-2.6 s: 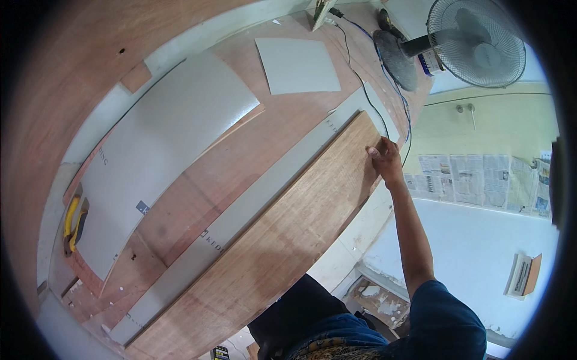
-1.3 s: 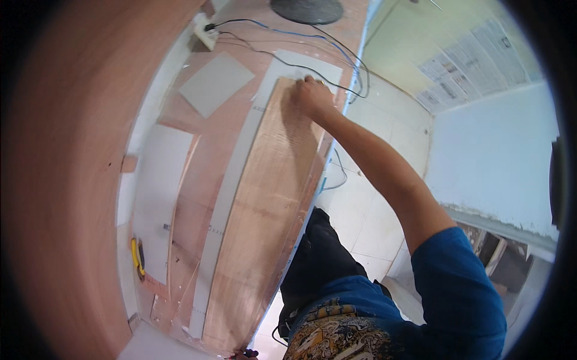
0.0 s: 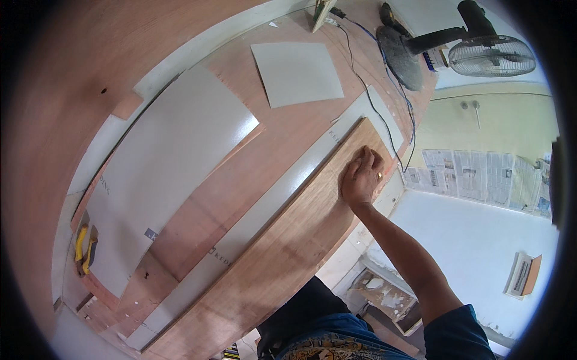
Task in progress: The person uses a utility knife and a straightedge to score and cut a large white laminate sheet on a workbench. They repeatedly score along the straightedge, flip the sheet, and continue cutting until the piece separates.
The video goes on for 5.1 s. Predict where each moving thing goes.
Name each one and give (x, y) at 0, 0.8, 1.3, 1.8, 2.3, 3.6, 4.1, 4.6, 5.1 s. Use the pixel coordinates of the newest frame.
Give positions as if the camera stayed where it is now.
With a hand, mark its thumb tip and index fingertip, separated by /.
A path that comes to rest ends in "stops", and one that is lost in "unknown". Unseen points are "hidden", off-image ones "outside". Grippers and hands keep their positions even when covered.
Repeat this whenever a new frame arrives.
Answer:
long plywood plank: (279, 250) (241, 233) stops
red and black utility knife: hidden (153, 333) (334, 126) (349, 124) (354, 122) hidden (265, 218) (218, 269) (184, 304)
left hand: outside (171, 334)/(138, 316) (335, 135)/(331, 120) (342, 132)/(345, 118) (351, 134)/(345, 124) (256, 229)/(254, 227) (252, 244)/(262, 216) (208, 290)/(214, 265) (176, 320)/(179, 302)
right hand: (357, 159)/(366, 147) (337, 163)/(352, 147) (333, 163)/(348, 146) (333, 164)/(348, 148) (336, 162)/(350, 146) (323, 177)/(335, 156) (270, 231)/(284, 210) (274, 230)/(286, 211) (262, 240)/(275, 225)

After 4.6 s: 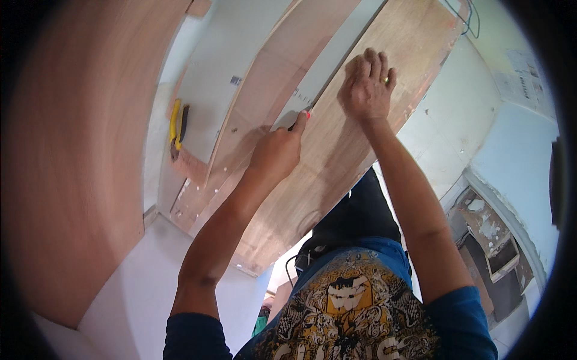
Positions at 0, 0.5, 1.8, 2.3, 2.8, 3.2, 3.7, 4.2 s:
red and black utility knife: (304, 118) (272, 164) (238, 224) (241, 229) (256, 264) (254, 271) (344, 257) (285, 224)
left hand: (294, 141)/(300, 115) (262, 183)/(268, 162) (236, 239)/(238, 221) (240, 245)/(238, 228) (264, 263)/(260, 263) (264, 269)/(261, 267) (355, 256)/(347, 255) (320, 236)/(295, 237)
right hand: (354, 75)/(360, 56) (343, 84)/(352, 67) (296, 154)/(296, 142) (277, 201)/(269, 193) (282, 191)/(276, 184) (273, 181)/(268, 173) (275, 176)/(258, 165) (288, 222)/(294, 218)

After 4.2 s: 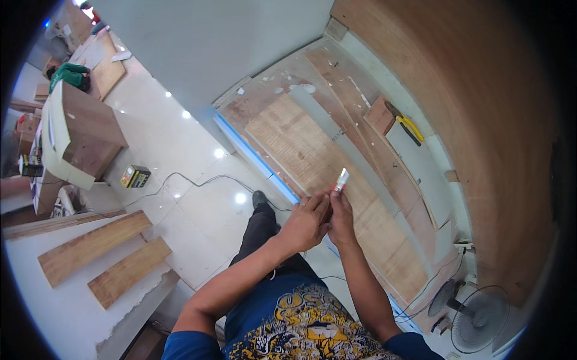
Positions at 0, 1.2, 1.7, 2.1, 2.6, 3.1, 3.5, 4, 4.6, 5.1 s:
red and black utility knife: (339, 187) (291, 102) (286, 105) (289, 103) (290, 102) (308, 121) (327, 139) (356, 174) (306, 104) (291, 103)
left hand: (323, 219)/(329, 196) (298, 127)/(278, 111) (298, 132)/(276, 111) (300, 128)/(279, 110) (302, 125)/(281, 107) (300, 124)/(279, 108) (300, 123)/(280, 108) (299, 120)/(280, 105) (302, 121)/(282, 106) (301, 125)/(281, 109)
right hand: (337, 190)/(326, 190) (296, 103)/(298, 106) (292, 114)/(292, 111) (293, 106)/(296, 106) (293, 106)/(297, 106) (314, 127)/(316, 126) (331, 146)/(335, 143) (357, 178)/(361, 176) (310, 106)/(313, 105) (294, 108)/(298, 105)

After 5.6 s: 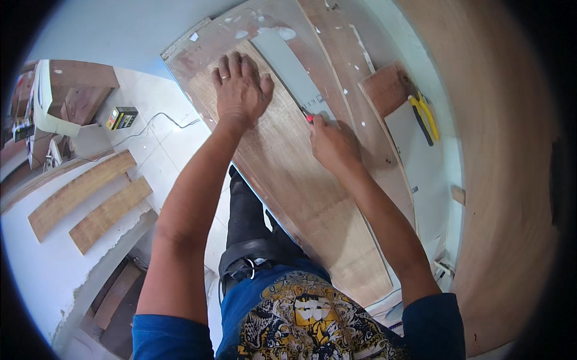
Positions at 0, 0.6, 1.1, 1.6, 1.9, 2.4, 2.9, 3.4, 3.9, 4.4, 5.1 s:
red and black utility knife: (311, 120) (344, 146) (261, 50) (284, 83) (305, 113) (346, 177) (299, 78) (263, 47) (307, 114) (343, 177) (344, 165)
left hand: (266, 77)/(244, 56) (265, 77)/(242, 56) (268, 79)/(244, 58) (265, 80)/(242, 58) (265, 78)/(242, 57) (265, 75)/(241, 54) (265, 76)/(242, 56) (269, 79)/(245, 57) (265, 77)/(243, 57) (261, 74)/(240, 55) (301, 119)/(282, 91)
right hand: (312, 131)/(318, 127) (349, 151)/(348, 137) (263, 53)/(275, 53) (287, 92)/(294, 90) (308, 124)/(316, 124) (347, 187)/(352, 182) (301, 82)/(305, 79) (264, 51)/(275, 51) (311, 123)/(318, 121) (344, 187)/(349, 184) (341, 172)/(349, 170)

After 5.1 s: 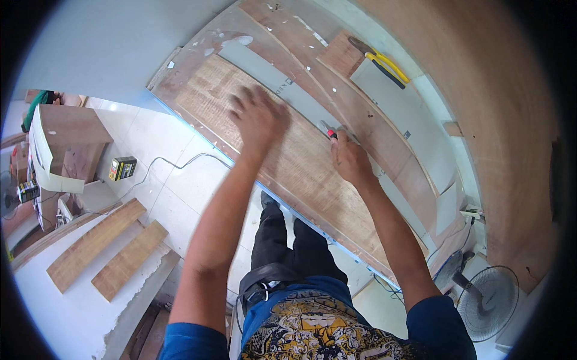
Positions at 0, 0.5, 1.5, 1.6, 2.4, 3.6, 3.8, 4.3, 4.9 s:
red and black utility knife: (333, 136) (310, 117) (307, 121) (311, 124) (344, 133) (331, 141) (358, 166) (397, 195) (380, 204)
left hand: (279, 105)/(255, 87) (297, 139)/(280, 118) (299, 138)/(284, 117) (299, 137)/(284, 117) (299, 136)/(281, 115) (303, 136)/(285, 115) (302, 135)/(285, 115) (297, 134)/(278, 114) (313, 142)/(289, 126)
right hand: (332, 143)/(338, 140) (317, 118)/(319, 119) (314, 128)/(319, 126) (318, 131)/(323, 129) (349, 136)/(352, 134) (337, 149)/(341, 143) (364, 174)/(366, 170) (398, 179)/(389, 184) (386, 189)/(376, 196)

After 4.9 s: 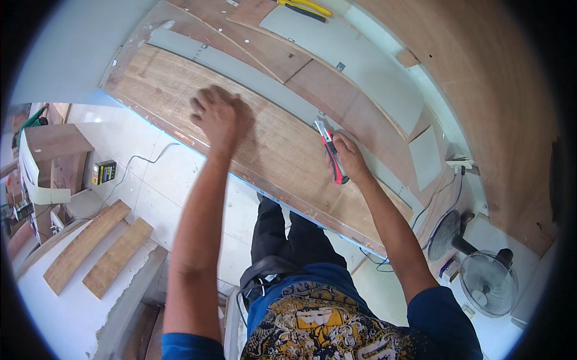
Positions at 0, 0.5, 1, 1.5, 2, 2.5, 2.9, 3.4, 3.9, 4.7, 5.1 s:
red and black utility knife: (332, 155) (336, 156) (343, 151) (285, 98) (263, 95) (264, 95) (285, 108) (318, 134) (363, 167) (275, 104) (268, 101)
left hand: (239, 97)/(213, 87) (292, 131)/(263, 116) stops
right hand: (335, 136)/(327, 146) (336, 134)/(327, 145) (351, 133)/(333, 143) (292, 109)/(288, 94) (271, 112)/(265, 90) (277, 113)/(264, 88) (298, 115)/(285, 102) (335, 143)/(323, 130) (377, 179)/(366, 162) (291, 114)/(279, 98) (282, 108)/(277, 98)

